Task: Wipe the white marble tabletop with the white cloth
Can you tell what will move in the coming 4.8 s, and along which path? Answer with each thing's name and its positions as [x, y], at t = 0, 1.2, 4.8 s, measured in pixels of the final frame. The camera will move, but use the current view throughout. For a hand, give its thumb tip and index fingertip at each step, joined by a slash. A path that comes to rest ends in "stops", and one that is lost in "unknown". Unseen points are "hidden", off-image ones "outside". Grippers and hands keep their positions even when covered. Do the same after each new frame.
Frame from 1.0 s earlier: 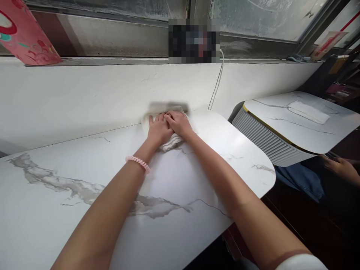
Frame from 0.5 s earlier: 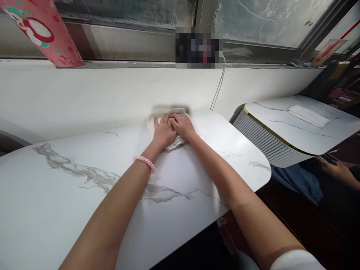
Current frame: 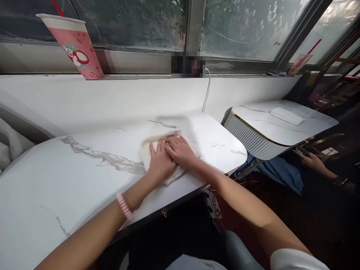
white cloth: [164, 156] [135, 139] [94, 155]
left hand: [175, 155]/[172, 141] [137, 137]/[141, 130] [97, 143]/[97, 138]
right hand: [167, 147]/[163, 144] [129, 132]/[131, 129] [86, 149]/[93, 144]

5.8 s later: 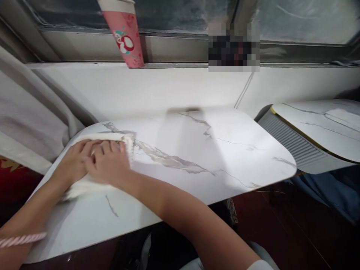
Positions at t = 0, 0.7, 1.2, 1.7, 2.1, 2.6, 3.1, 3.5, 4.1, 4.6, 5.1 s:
white cloth: [98, 164] [110, 134] [104, 137] [67, 189] [63, 220] [108, 135] [117, 132] [121, 167] [137, 183] [144, 138] [145, 127]
left hand: [98, 155]/[101, 141] [106, 127]/[111, 120] [102, 129]/[107, 123] [63, 179]/[70, 165] [59, 207]/[64, 188] [101, 130]/[102, 124] [111, 124]/[112, 119] [115, 162]/[116, 149] [136, 166]/[137, 154] [145, 131]/[144, 125] [146, 120]/[145, 114]
right hand: [80, 158]/[96, 146] [95, 128]/[103, 125] [92, 133]/[103, 127] [47, 195]/[61, 172] [44, 229]/[54, 199] [102, 131]/[99, 129] [111, 127]/[109, 123] [113, 169]/[114, 157] [143, 181]/[135, 167] [148, 137]/[142, 127] [149, 124]/[144, 116]

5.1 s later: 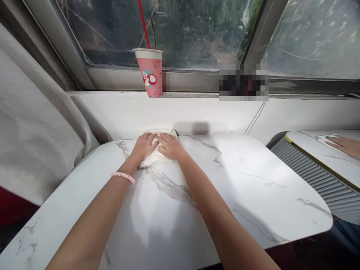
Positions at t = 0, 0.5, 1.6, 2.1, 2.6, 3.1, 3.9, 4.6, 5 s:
white cloth: [156, 148] [158, 152] [188, 216] [186, 150] [187, 145] [190, 160] [225, 217] [211, 161] [204, 149]
left hand: [157, 141]/[157, 135] [158, 146]/[158, 138] [185, 205]/[181, 181] [186, 145]/[184, 137] [187, 139]/[185, 133] [192, 155]/[187, 145] [230, 211]/[216, 185] [212, 157]/[207, 147] [207, 143]/[202, 137]
right hand: [160, 146]/[156, 137] [162, 150]/[158, 140] [185, 209]/[183, 188] [186, 143]/[183, 139] [187, 137]/[184, 135] [191, 152]/[188, 148] [228, 210]/[216, 191] [211, 154]/[207, 148] [206, 141]/[202, 137]

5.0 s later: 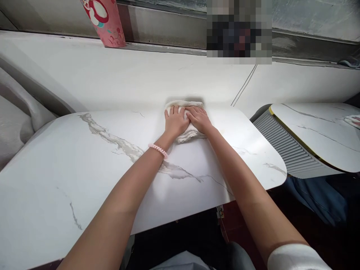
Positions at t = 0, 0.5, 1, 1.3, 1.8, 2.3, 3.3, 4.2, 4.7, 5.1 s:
white cloth: [186, 121] [185, 117] [185, 121] [190, 139] [221, 177] [212, 150] [207, 116] [255, 159] [253, 148] [234, 124]
left hand: [187, 115]/[184, 108] [187, 108]/[184, 104] [188, 114]/[183, 108] [194, 133]/[188, 122] [229, 176]/[219, 154] [222, 145]/[216, 131] [214, 110]/[211, 105] [265, 154]/[256, 138] [262, 143]/[256, 131] [239, 120]/[237, 112]
right hand: [187, 113]/[184, 109] [186, 106]/[183, 104] [187, 112]/[183, 108] [193, 132]/[188, 124] [223, 168]/[213, 152] [217, 138]/[209, 132] [212, 107]/[207, 105] [262, 148]/[250, 138] [260, 139]/[250, 130] [239, 118]/[232, 113]

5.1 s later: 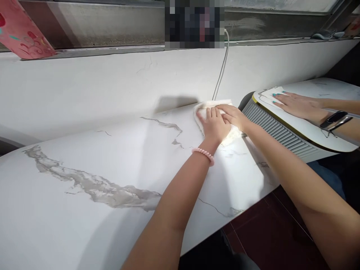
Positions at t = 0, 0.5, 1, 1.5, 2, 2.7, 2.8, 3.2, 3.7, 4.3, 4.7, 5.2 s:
white cloth: [218, 122] [207, 113] [209, 118] [223, 148] [211, 174] [167, 125] [166, 124] [165, 126] [167, 181] [133, 219] [117, 157] [117, 134]
left hand: [222, 117]/[218, 108] [209, 105]/[207, 99] [214, 112]/[210, 105] [231, 144]/[224, 129] [218, 169]/[213, 149] [166, 119]/[166, 111] [164, 117]/[164, 109] [163, 118]/[162, 109] [168, 177]/[166, 155] [130, 218]/[130, 184] [110, 154]/[116, 137] [108, 127]/[114, 119]
right hand: [222, 114]/[214, 109] [209, 104]/[203, 99] [213, 109]/[207, 105] [229, 138]/[219, 129] [216, 162]/[211, 147] [166, 116]/[164, 112] [165, 113]/[162, 111] [165, 115]/[162, 110] [169, 172]/[166, 155] [127, 210]/[128, 185] [111, 148]/[114, 140] [110, 123]/[113, 124]

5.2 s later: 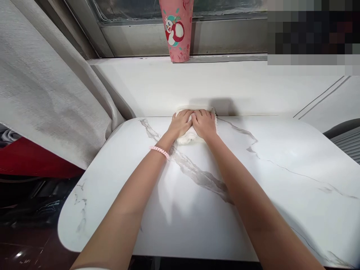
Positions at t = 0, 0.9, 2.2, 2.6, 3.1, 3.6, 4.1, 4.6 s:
white cloth: [194, 125] [188, 200] [156, 130] [153, 126] [130, 149] [124, 215] [151, 156] [173, 126]
left hand: [193, 117]/[195, 112] [180, 196]/[183, 171] [152, 126]/[156, 117] [149, 121]/[152, 113] [124, 144]/[131, 134] [112, 213]/[119, 187] [144, 153]/[148, 140] [170, 119]/[170, 113]
right hand: [194, 115]/[192, 116] [179, 195]/[184, 173] [150, 122]/[154, 119] [147, 117]/[152, 115] [117, 148]/[130, 137] [102, 224]/[117, 189] [140, 155]/[145, 144] [171, 116]/[169, 115]

